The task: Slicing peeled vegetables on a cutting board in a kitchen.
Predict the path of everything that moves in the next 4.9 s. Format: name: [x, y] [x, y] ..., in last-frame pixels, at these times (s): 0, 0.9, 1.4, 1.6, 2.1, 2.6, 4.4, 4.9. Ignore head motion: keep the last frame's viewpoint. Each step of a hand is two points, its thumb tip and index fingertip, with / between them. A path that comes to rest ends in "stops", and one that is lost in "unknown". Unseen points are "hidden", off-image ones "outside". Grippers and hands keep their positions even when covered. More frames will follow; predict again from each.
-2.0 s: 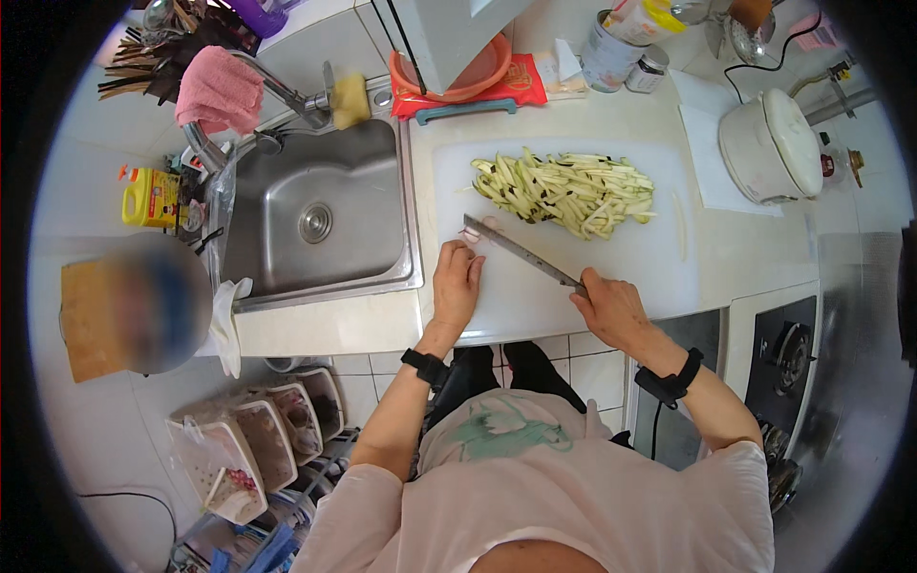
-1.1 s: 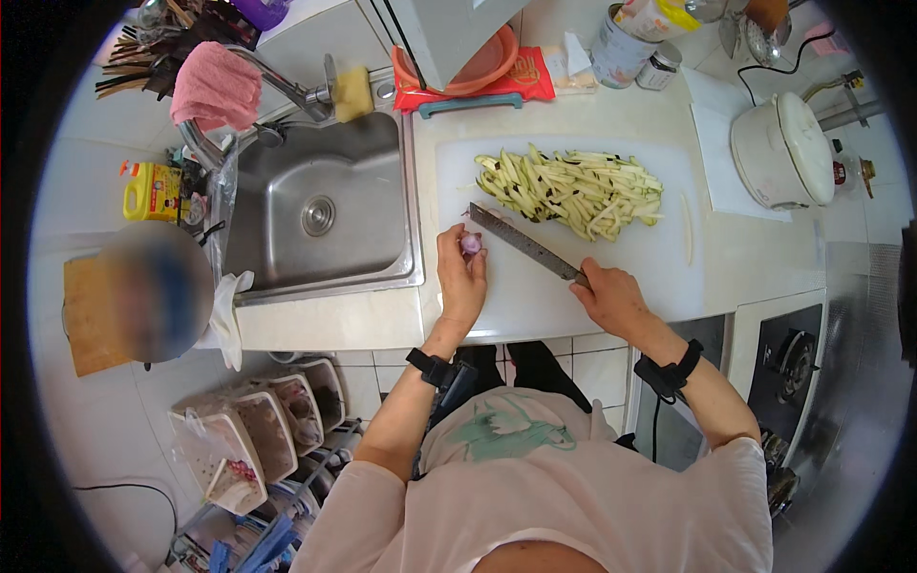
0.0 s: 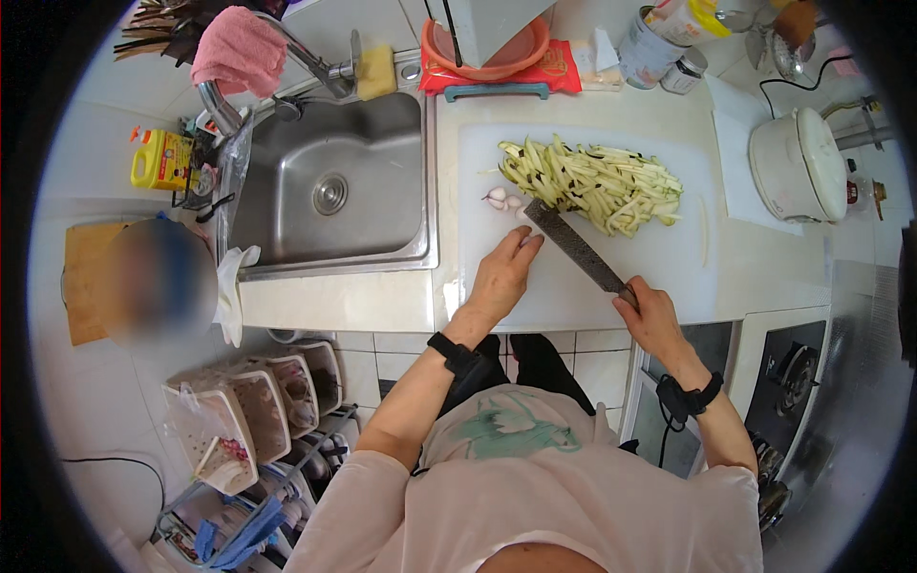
cleaver with wooden handle: [582, 254] [575, 292] [564, 279] [560, 267] [550, 265] [548, 269] [589, 287] [608, 303]
peeled purple shallot: [526, 239] [542, 231] stops
peeled garlic clove: [496, 195] [495, 199] [481, 211] [485, 220] [487, 229] [488, 230] [483, 228] [477, 227]
left hand: [519, 260]/[539, 240] [488, 196]/[487, 188] [482, 211]/[481, 214] [480, 215]/[480, 220] [483, 237]/[479, 243] [483, 254]/[491, 238] [477, 238]/[487, 219] [521, 257]/[525, 240]
right hand: [616, 300]/[630, 297] [603, 339]/[616, 332] [589, 329]/[604, 324] [585, 322]/[599, 318] [575, 316]/[589, 311] [577, 321]/[591, 316] [625, 327]/[635, 320] [652, 329]/[659, 316]

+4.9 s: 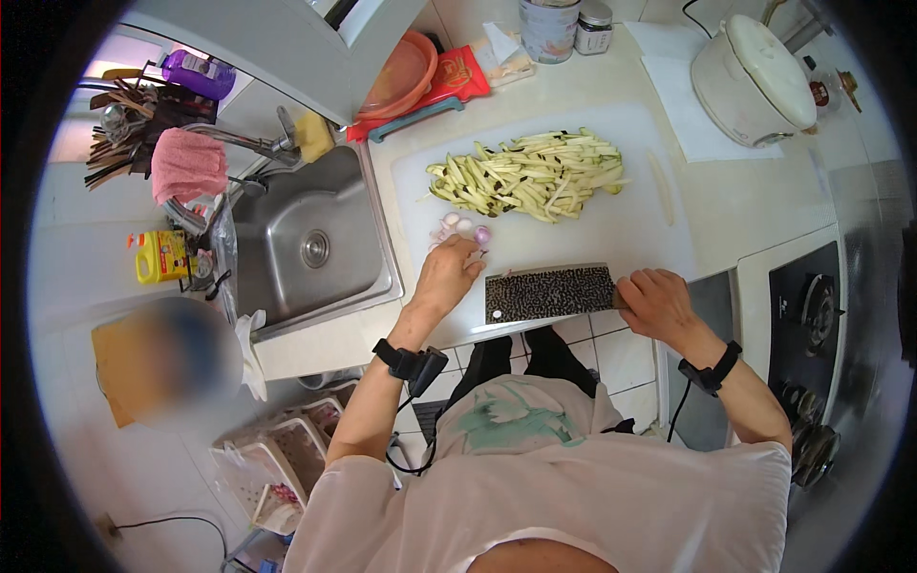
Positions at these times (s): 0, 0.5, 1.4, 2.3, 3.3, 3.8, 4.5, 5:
cleaver with wooden handle: [562, 292] [569, 290] [559, 284] [574, 250] stops
white rice cooker lid: [771, 70] [771, 70] [771, 70] [771, 70] [778, 63] [806, 54] [811, 56] [824, 67]
left hand: [478, 267]/[477, 250] [474, 256]/[480, 250] [492, 270]/[486, 267] [508, 229]/[513, 226] [623, 170]/[628, 166] [621, 171]/[627, 168] stops
right hand: [627, 305]/[627, 290] [629, 297]/[630, 284] [608, 283]/[609, 277] [690, 179]/[694, 165] [765, 29]/[767, 32] unknown

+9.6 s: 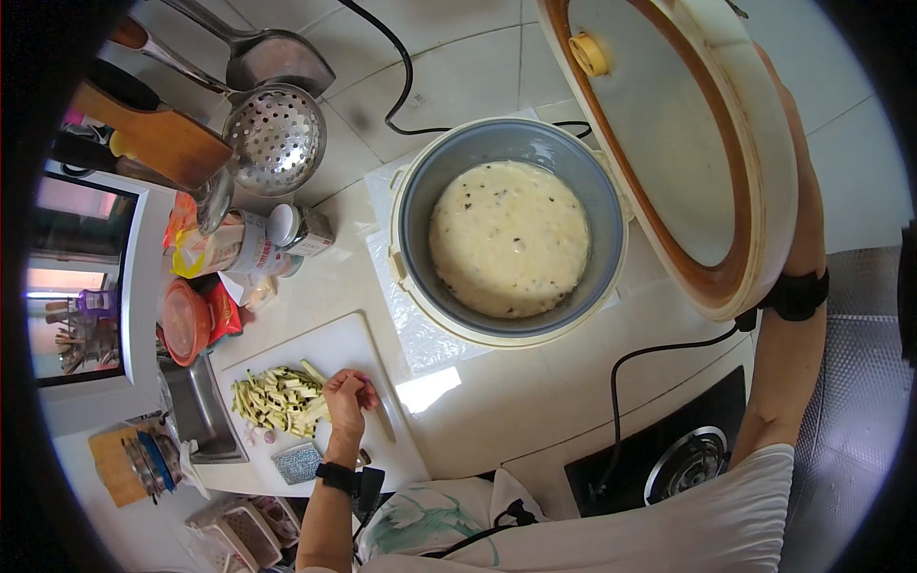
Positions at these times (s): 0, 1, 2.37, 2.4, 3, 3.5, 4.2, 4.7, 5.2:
white rice cooker lid: [673, 143] [665, 153] [685, 163] [685, 162] [688, 162] [685, 160] [683, 159] [689, 159] [663, 138]
right hand: [723, 19]/[676, 41] outside/[654, 15] [732, 32]/[668, 47] [734, 32]/[670, 48] [739, 37]/[676, 54] [737, 34]/[670, 48] [741, 27]/[684, 48] [743, 31]/[692, 55] [718, 10]/[675, 32]

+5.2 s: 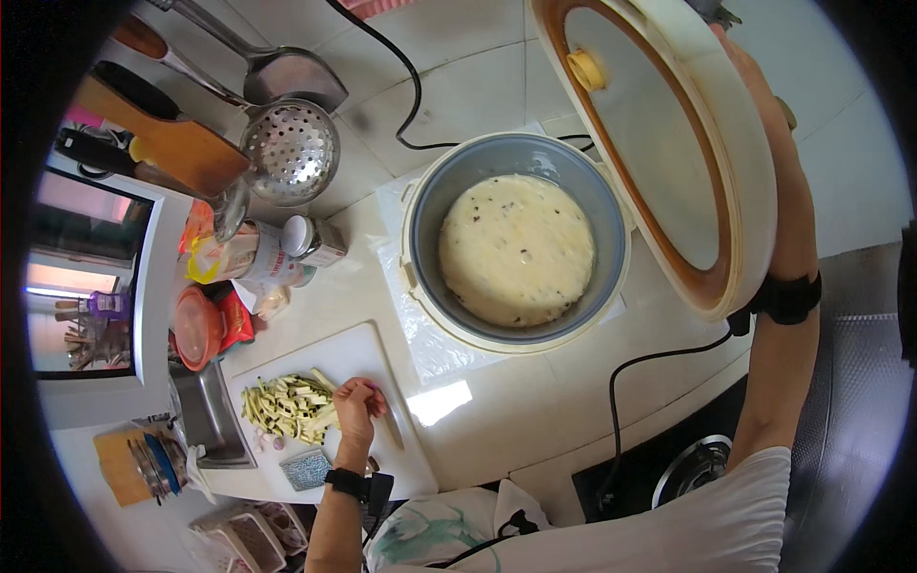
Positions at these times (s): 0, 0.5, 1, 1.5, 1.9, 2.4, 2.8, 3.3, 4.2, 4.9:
white rice cooker lid: [659, 146] [649, 143] [655, 146] [645, 147] [635, 151] [553, 180] [547, 187] [517, 221] [520, 229] [519, 221]
left hand: [367, 389]/[373, 387] [368, 390]/[375, 388] [369, 388]/[375, 385] [364, 391]/[371, 389] [370, 388]/[376, 387] [372, 385]/[379, 385] [374, 384]/[382, 383] [376, 384]/[384, 383] [382, 384]/[389, 384] [383, 376]/[392, 377]
right hand: [706, 17]/[667, 43] [701, 30]/[663, 52] [705, 27]/[667, 50] [698, 30]/[656, 52] [666, 50]/[642, 73] [538, 93]/[565, 113] [523, 107]/[555, 118] [463, 185]/[503, 176] [480, 243]/[483, 211] [489, 229]/[494, 202]

